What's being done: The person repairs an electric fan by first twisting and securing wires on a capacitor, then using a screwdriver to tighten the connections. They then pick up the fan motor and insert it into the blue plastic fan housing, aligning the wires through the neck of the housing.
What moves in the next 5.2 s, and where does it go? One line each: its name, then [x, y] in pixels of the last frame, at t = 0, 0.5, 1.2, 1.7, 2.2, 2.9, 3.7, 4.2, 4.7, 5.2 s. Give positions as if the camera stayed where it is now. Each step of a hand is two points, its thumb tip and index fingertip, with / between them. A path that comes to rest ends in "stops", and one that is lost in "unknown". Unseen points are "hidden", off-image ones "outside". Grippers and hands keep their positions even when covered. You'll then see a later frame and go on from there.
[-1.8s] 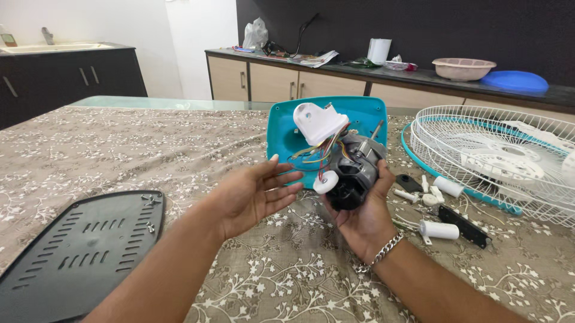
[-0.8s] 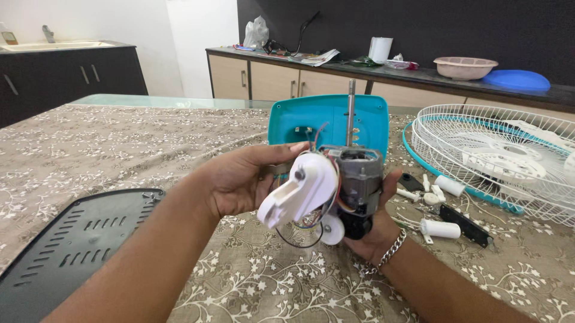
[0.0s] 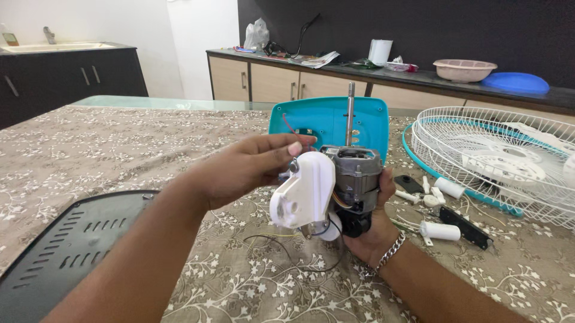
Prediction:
fan motor with white bracket: [350, 181] [354, 179] [362, 162] [342, 166] [332, 169] [324, 176] [340, 170] [318, 183] [327, 177] [316, 123]
bundle of colored motor wires: [301, 242] [283, 194] [284, 213] [296, 226] [284, 203] [236, 169] [225, 103] [190, 158] [257, 202] [265, 162]
left hand: [293, 150]/[311, 144] [291, 148]/[294, 164] [252, 138]/[252, 142] [320, 171]/[308, 176] [287, 171]/[292, 182] [246, 153]/[237, 158] [213, 91]/[246, 106] [211, 153]/[177, 159] [238, 219]/[216, 165] [287, 186]/[285, 196]
right hand: [396, 169]/[326, 163] [395, 166]/[331, 159] [401, 159]/[343, 161] [370, 174]/[345, 154] [329, 178]/[358, 153] [315, 191]/[347, 152] [337, 178]/[367, 154] [358, 173]/[316, 167] [376, 168]/[309, 164] [352, 110]/[309, 107]

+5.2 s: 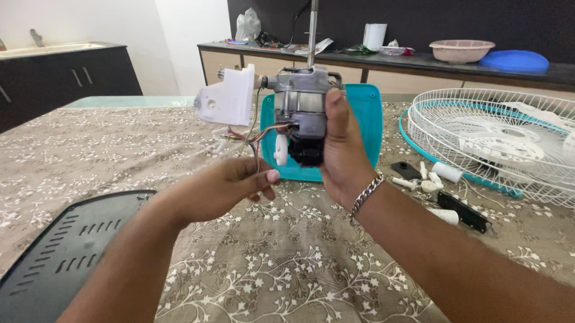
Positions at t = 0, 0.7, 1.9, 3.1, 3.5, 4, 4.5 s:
fan motor with white bracket: [299, 106] [167, 121] [163, 136] hidden [220, 135] stops
blue plastic fan base housing: [346, 133] [346, 133] [346, 133] [309, 126] [324, 131] [319, 166] [353, 161]
bundle of colored motor wires: [254, 153] [159, 165] [174, 197] [231, 166] [217, 172] [222, 188] [241, 195]
left hand: [278, 175]/[278, 186] [175, 143]/[187, 159] [199, 168]/[206, 174] [226, 106]/[243, 106] [212, 101]/[210, 109] [240, 129]/[255, 140] [240, 147]/[253, 159]
right hand: [337, 91]/[296, 93] [217, 128]/[257, 111] [195, 126]/[235, 113] [289, 176]/[286, 172] [309, 185]/[311, 181] [321, 239]/[309, 231] [283, 158]/[301, 148]

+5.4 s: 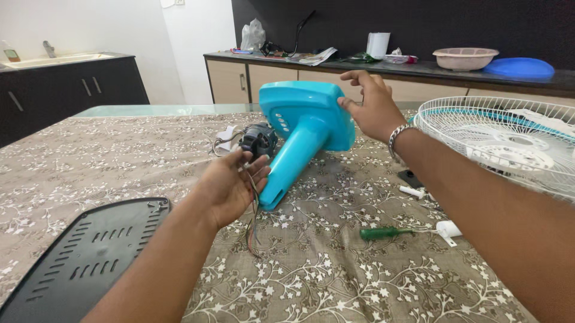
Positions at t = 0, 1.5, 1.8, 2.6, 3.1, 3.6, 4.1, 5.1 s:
bundle of colored motor wires: [252, 199] [227, 222] [231, 221] [238, 230] [270, 136] [283, 160] [292, 138] [247, 144]
right hand: [339, 101]/[342, 81] [239, 216]/[227, 214] [248, 236]/[239, 223] [257, 246]/[250, 235] [279, 159]/[264, 166] [309, 147]/[294, 151] [282, 187]/[284, 157] [253, 166]/[244, 182]

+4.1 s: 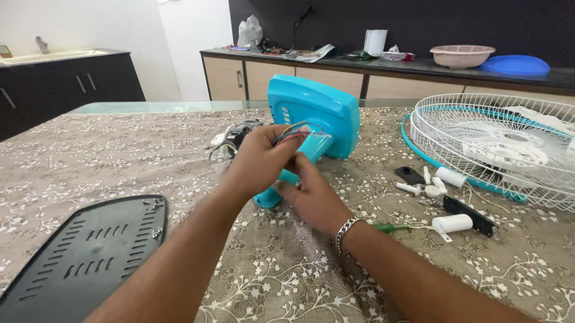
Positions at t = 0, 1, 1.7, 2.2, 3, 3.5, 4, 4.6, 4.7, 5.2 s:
blue plastic fan base housing: [313, 124] [313, 124] [313, 124] [317, 127] [268, 72] [318, 103] [314, 106] [294, 102] [296, 104] [307, 107]
bundle of colored motor wires: [289, 133] [245, 138] [265, 159] [289, 163] [309, 182] [325, 159] [323, 164] [323, 175] [322, 176] [322, 166]
left hand: [304, 133]/[302, 149] [235, 87]/[246, 122] [244, 95]/[252, 123] [298, 170]/[282, 159] [253, 76]/[296, 91] [272, 109]/[312, 99] [284, 105]/[312, 122] [272, 129]/[293, 124] [262, 124]/[293, 126] [290, 133]/[307, 140]
right hand: [280, 182]/[282, 152] [250, 160]/[242, 176] [283, 153]/[274, 170] [300, 166]/[293, 181] [316, 157]/[301, 163] [328, 149]/[314, 149] [329, 149]/[327, 144] [329, 151]/[327, 145] [327, 152]/[326, 145] [323, 154]/[322, 146]

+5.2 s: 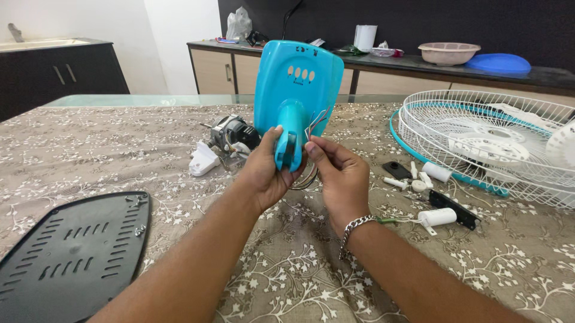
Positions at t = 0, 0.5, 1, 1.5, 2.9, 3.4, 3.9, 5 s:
blue plastic fan base housing: [296, 100] [287, 102] [276, 103] stops
bundle of colored motor wires: [310, 161] [300, 166] [294, 164] [302, 164] [290, 171] [291, 170] [288, 172] [288, 190]
left hand: [277, 127]/[295, 135] [281, 140]/[270, 136] [271, 143]/[261, 139] [267, 134]/[269, 139] [283, 145]/[285, 141] [275, 141]/[279, 139] [273, 153]/[278, 155] [280, 175]/[281, 166]
right hand: [310, 149]/[310, 140] [296, 158]/[298, 148] [297, 160]/[291, 146] [305, 160]/[301, 146] [297, 164]/[290, 158] [299, 165]/[295, 156] [299, 165]/[292, 155] [289, 175]/[284, 169]

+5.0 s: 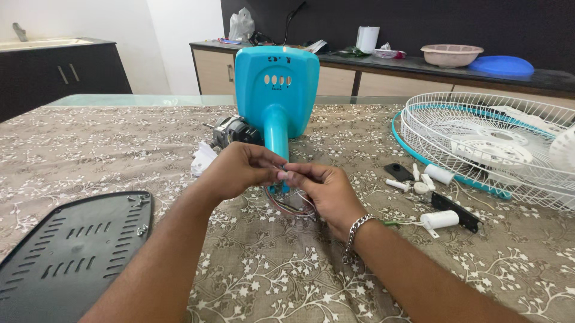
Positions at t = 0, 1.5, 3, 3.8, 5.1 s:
blue plastic fan base housing: [276, 107] [276, 107] [263, 90] [263, 71] [231, 89]
bundle of colored motor wires: [289, 190] [288, 173] [286, 208] [287, 207] [297, 204]
left hand: [281, 176]/[282, 166] [279, 154]/[280, 153] [288, 128]/[286, 138] [295, 134]/[269, 128] [295, 172]/[262, 128]
right hand: [290, 175]/[285, 170] [296, 168]/[295, 167] [300, 165]/[299, 174] [301, 167]/[295, 176] [310, 170]/[317, 183]

